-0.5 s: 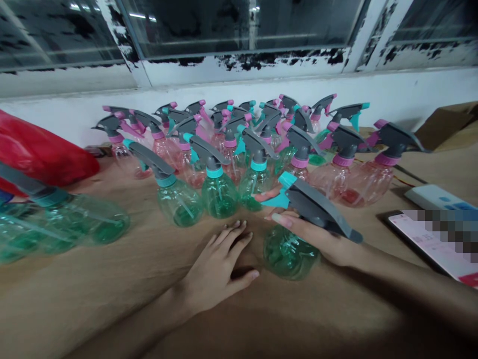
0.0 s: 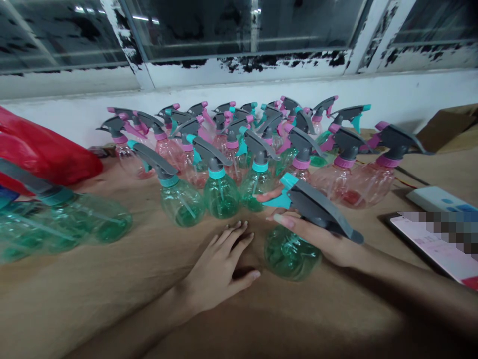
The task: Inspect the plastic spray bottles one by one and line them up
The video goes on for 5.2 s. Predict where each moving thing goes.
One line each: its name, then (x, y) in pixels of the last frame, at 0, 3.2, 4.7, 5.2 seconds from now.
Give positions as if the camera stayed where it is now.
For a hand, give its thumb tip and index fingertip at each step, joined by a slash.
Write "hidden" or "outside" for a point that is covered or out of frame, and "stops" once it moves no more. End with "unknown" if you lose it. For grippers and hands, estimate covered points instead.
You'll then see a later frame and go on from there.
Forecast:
right hand: (275, 219)/(260, 196) (278, 218)/(261, 188) (282, 214)/(262, 206) (279, 214)/(262, 206)

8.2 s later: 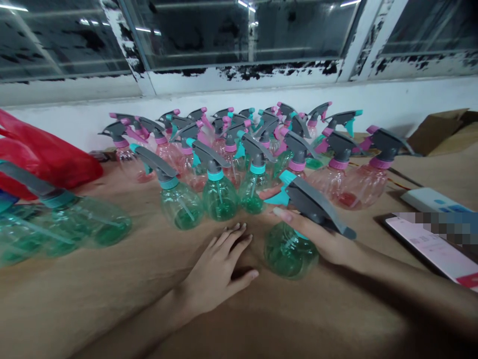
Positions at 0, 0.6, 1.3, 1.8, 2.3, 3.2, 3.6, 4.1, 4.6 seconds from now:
right hand: (275, 213)/(262, 195) (276, 213)/(268, 202) stops

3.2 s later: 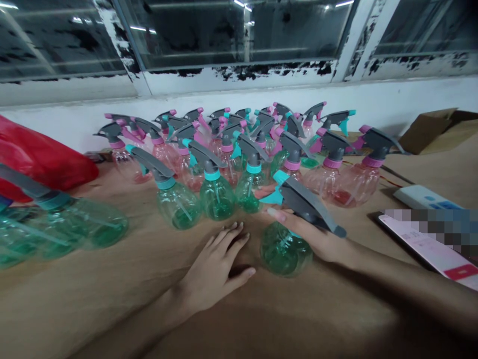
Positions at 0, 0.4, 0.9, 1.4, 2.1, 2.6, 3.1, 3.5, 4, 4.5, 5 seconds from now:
green spray bottle with grey and teal trigger: (290, 234) (290, 235) (290, 235) (289, 235) (290, 233) (290, 233) (291, 234) (291, 233) (291, 233) (289, 237) (188, 303)
left hand: (252, 271)/(249, 237) (253, 271)/(249, 237) (253, 271)/(249, 237) (253, 270)/(250, 237) (253, 271)/(249, 237) (253, 270)/(249, 237) (253, 270)/(250, 237) (253, 271)/(249, 237) (252, 270)/(249, 237) (253, 271)/(251, 235) (214, 315)/(189, 266)
right hand: (271, 214)/(263, 198) (271, 215)/(264, 200) (271, 214)/(267, 203) (270, 215)/(265, 200) (271, 212)/(264, 201) (272, 213)/(264, 198) (273, 214)/(262, 197) (273, 213)/(263, 197) (274, 210)/(266, 204) (270, 215)/(261, 201) (105, 332)/(130, 264)

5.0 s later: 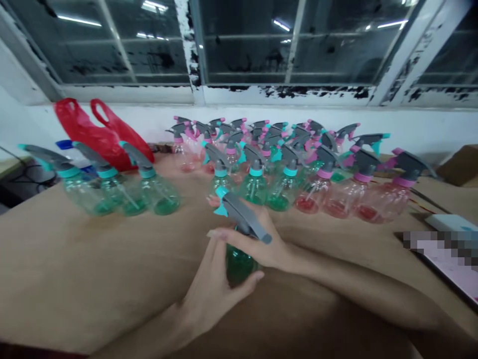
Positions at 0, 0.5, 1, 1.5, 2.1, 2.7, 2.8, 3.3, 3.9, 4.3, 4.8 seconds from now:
green spray bottle with grey and teal trigger: (240, 251) (183, 230) (189, 195) (187, 187) (189, 183) stops
green spray bottle with grey and teal trigger: (221, 181) (221, 181) (220, 187) (222, 191) (257, 246) (302, 241) (309, 240) (310, 236) (318, 233) stops
left hand: (255, 268)/(240, 229) (189, 244)/(174, 215) (191, 207)/(177, 189) (190, 199)/(175, 175) (266, 275)/(252, 219) (319, 274)/(303, 219) (325, 273)/(306, 216) (312, 277)/(298, 215) (286, 270)/(283, 230) unknown
right hand: (212, 240)/(214, 211) (157, 247)/(168, 212) (202, 153)/(211, 144) (207, 160)/(212, 148) (238, 212)/(239, 190) (311, 250)/(294, 194) (314, 233)/(301, 195) (310, 204)/(299, 195) (308, 204)/(295, 193) (308, 206)/(303, 194) (308, 205)/(302, 195)

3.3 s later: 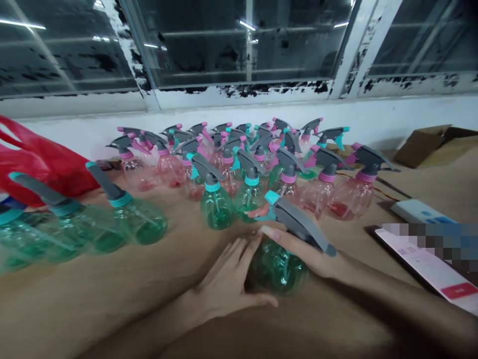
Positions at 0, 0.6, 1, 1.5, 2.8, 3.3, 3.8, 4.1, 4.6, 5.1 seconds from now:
left hand: (286, 311)/(266, 233) (259, 301)/(256, 250) unknown
right hand: (265, 232)/(255, 219) (265, 231)/(252, 217) (265, 233)/(259, 218) (265, 232)/(259, 219) (276, 233)/(266, 232) (275, 233)/(272, 240) (276, 232)/(272, 241) (275, 233)/(271, 240) (271, 231)/(259, 219) (272, 229)/(261, 221)

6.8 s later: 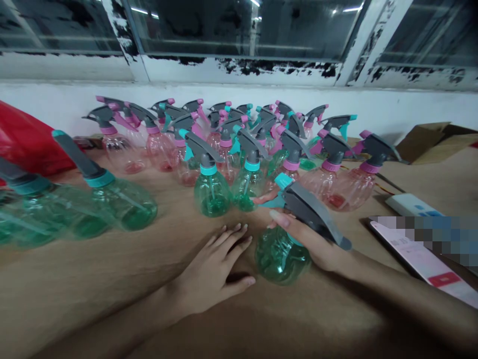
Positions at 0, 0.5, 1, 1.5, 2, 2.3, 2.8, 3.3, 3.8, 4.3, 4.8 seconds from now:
right hand: (270, 219)/(261, 210) (270, 217)/(261, 204) (269, 217)/(261, 204) (270, 218)/(265, 219) (274, 217)/(267, 220) (275, 218)/(264, 216) (270, 219)/(261, 207) (271, 217)/(261, 205) (270, 217)/(259, 205) (270, 219)/(265, 226) (270, 219)/(261, 207)

